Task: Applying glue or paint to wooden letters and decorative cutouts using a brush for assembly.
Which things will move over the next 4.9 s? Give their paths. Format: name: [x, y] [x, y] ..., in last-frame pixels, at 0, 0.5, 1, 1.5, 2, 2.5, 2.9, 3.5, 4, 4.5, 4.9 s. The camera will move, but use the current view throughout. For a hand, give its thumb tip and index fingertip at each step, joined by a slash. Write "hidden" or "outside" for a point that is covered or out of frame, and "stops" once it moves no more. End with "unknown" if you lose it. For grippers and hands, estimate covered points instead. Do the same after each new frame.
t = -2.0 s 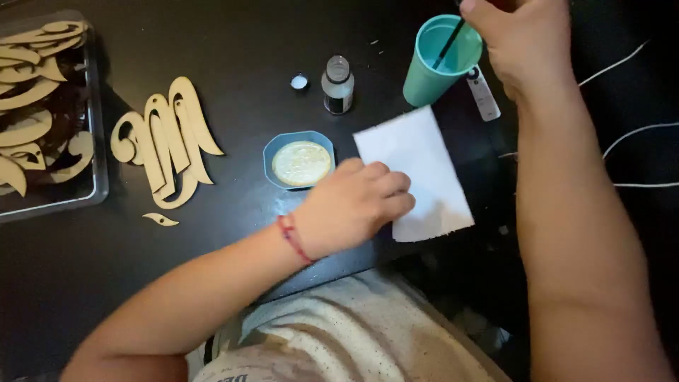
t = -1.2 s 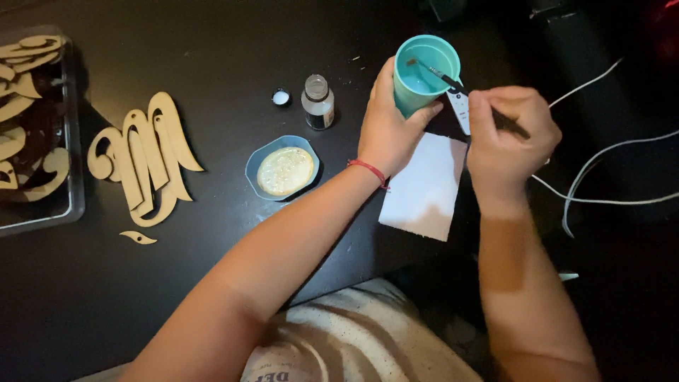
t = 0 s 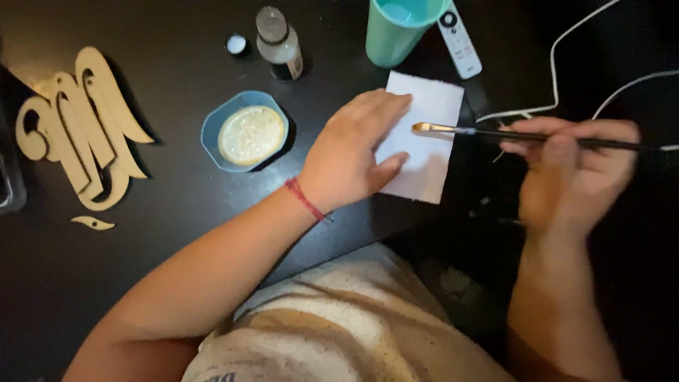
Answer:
black-handled flat paintbrush: [536, 137] [510, 155] [462, 135] [462, 152] [466, 142] [496, 136] [488, 110] [498, 109] [458, 121] [525, 115] [473, 146]
left hand: [403, 161]/[408, 101] [417, 185]/[412, 115] [417, 188]/[414, 115] [418, 196]/[417, 115] [417, 192]/[419, 116] [445, 170]/[437, 80] [442, 162]/[437, 82] [443, 162]/[435, 79] [446, 166]/[434, 84] [443, 165]/[434, 82] [423, 172]/[402, 83]
right hand: [561, 136]/[577, 132] [524, 146]/[522, 155] [446, 133]/[452, 129] [446, 148]/[454, 151] [442, 149]/[450, 145] [455, 115]/[461, 113] [458, 108]/[456, 108] [489, 97]/[498, 104] [442, 122]/[451, 121] [502, 97]/[508, 107] [434, 132]/[435, 129]

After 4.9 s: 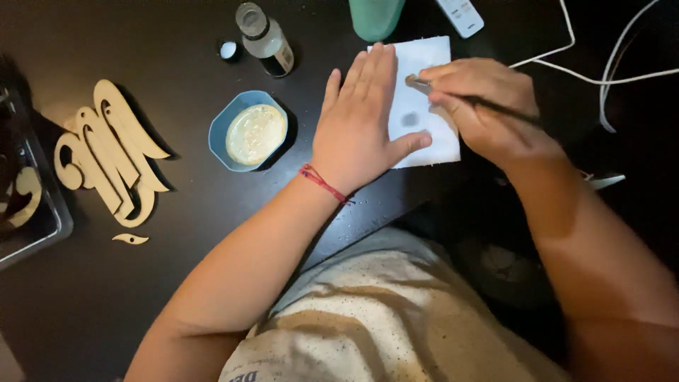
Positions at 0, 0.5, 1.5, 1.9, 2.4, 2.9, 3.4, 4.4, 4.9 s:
black-handled flat paintbrush: [473, 101] [438, 64] [458, 85] [459, 81] [457, 79] [456, 79] [458, 79] [416, 65] [427, 69]
left hand: [429, 141]/[389, 51] [424, 145]/[381, 63] [425, 144]/[382, 64] [424, 143]/[381, 64] [426, 143]/[382, 65] [424, 144]/[382, 66] [425, 144]/[381, 66] [414, 153]/[380, 59] [392, 134]/[387, 80]
right hand: [429, 95]/[429, 91] [414, 81]/[413, 79] [424, 91]/[418, 87] [425, 89]/[417, 85] [426, 88]/[419, 86] [426, 90]/[421, 89] [425, 90]/[417, 86] [396, 78]/[403, 80] [400, 90]/[409, 83]

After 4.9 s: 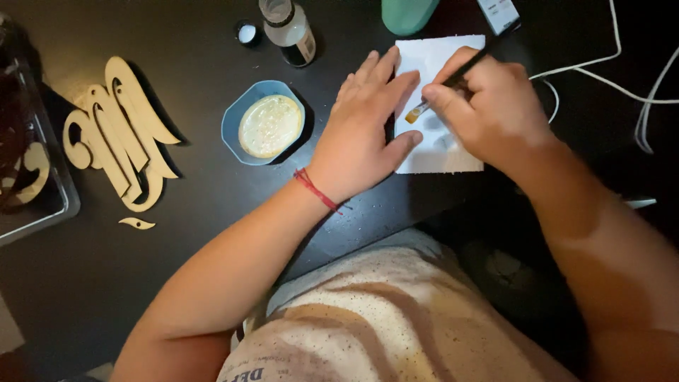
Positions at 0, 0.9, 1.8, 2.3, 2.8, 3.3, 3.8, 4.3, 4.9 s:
black-handled flat paintbrush: [462, 71] [576, 142] [588, 156] [587, 149] [569, 216] [586, 229] [601, 198] [589, 227] [592, 192]
left hand: [415, 137]/[417, 79] [448, 162]/[445, 170] [456, 176]/[432, 185] [452, 180]/[458, 194] [456, 195]/[466, 209] [466, 204]/[467, 207] [463, 203]/[467, 222] [457, 210]/[445, 221] [485, 209]/[483, 202]
right hand: [429, 91]/[439, 84] [519, 134]/[492, 143] [534, 153]/[496, 158] [559, 147]/[510, 154] [533, 203]/[508, 200] [554, 227]/[537, 208] [581, 191]/[526, 182] [538, 212]/[514, 201] [583, 185]/[528, 179]

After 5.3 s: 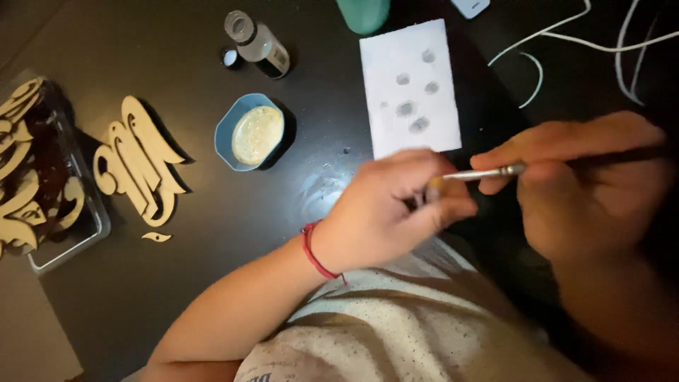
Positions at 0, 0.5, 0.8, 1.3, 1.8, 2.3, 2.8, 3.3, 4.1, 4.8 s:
black-handled flat paintbrush: [552, 166] [577, 203] [595, 213] [594, 260] [593, 257] [592, 242] [597, 251] [596, 253] [610, 251] [661, 220]
left hand: [473, 208]/[448, 210] [451, 230]/[447, 205] [466, 217]/[470, 213] [448, 211]/[477, 209] [448, 217]/[475, 221] [442, 225]/[482, 223] [445, 228]/[472, 232] [445, 223]/[473, 230] [483, 242]/[497, 243] [491, 209]/[522, 198]
right hand: [531, 165]/[482, 152] [583, 219]/[583, 200] [608, 227]/[593, 215] [622, 279]/[540, 255] [627, 273]/[536, 257] [573, 232]/[547, 244] [623, 258]/[549, 255] [614, 266]/[546, 257] [593, 248]/[598, 256] outside

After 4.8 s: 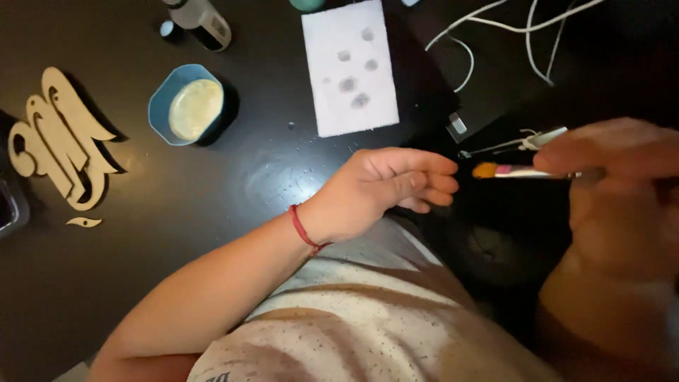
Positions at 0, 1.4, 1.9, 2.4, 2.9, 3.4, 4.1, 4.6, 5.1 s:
black-handled flat paintbrush: [557, 173] [350, 105] outside [241, 29] [279, 63] stops
small clear bottle with black label: [199, 18] [199, 18] [203, 15] [241, 14] [276, 39] [274, 44] stops
left hand: [425, 178]/[452, 167] [230, 287]/[237, 289] [204, 154]/[111, 92] [234, 134]/[165, 55] [228, 132]/[158, 55] [229, 132]/[154, 53] [225, 131]/[150, 53] [227, 129]/[151, 53] [224, 128]/[140, 48]
right hand: [598, 172]/[610, 172] [310, 102]/[299, 91] [193, 40]/[188, 7] [238, 56]/outside [284, 58]/[250, 27] [289, 59]/[244, 32] stops

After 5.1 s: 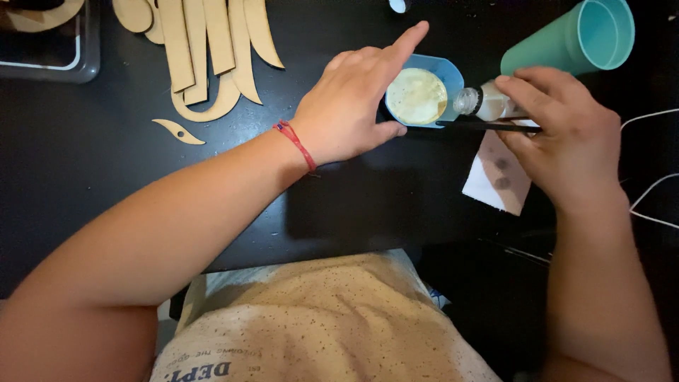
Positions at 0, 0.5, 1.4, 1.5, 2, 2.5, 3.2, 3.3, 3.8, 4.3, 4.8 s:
black-handled flat paintbrush: [499, 126] [500, 127] [501, 128] [501, 128] [517, 126] [580, 143] outside outside outside outside outside
small clear bottle with black label: [496, 102] [496, 102] [497, 101] [497, 101] [505, 100] [524, 110] [638, 107] [633, 106] [637, 117] [657, 116] outside
left hand: [402, 133]/[422, 27] [403, 135]/[422, 29] [401, 136]/[422, 29] [401, 133]/[422, 29] [390, 118]/[423, 22] [467, 129]/[514, 44] [569, 149]/[610, 48] [568, 146]/[611, 45] [572, 156]/[615, 57] [575, 151]/[620, 35] [408, 13]/outside
right hand: [506, 125]/[501, 81] [510, 123]/[503, 81] [511, 122]/[505, 80] [509, 119]/[507, 80] [487, 130]/[509, 76] [515, 142]/[526, 80] outside outside outside outside/[661, 143] [624, 184]/outside

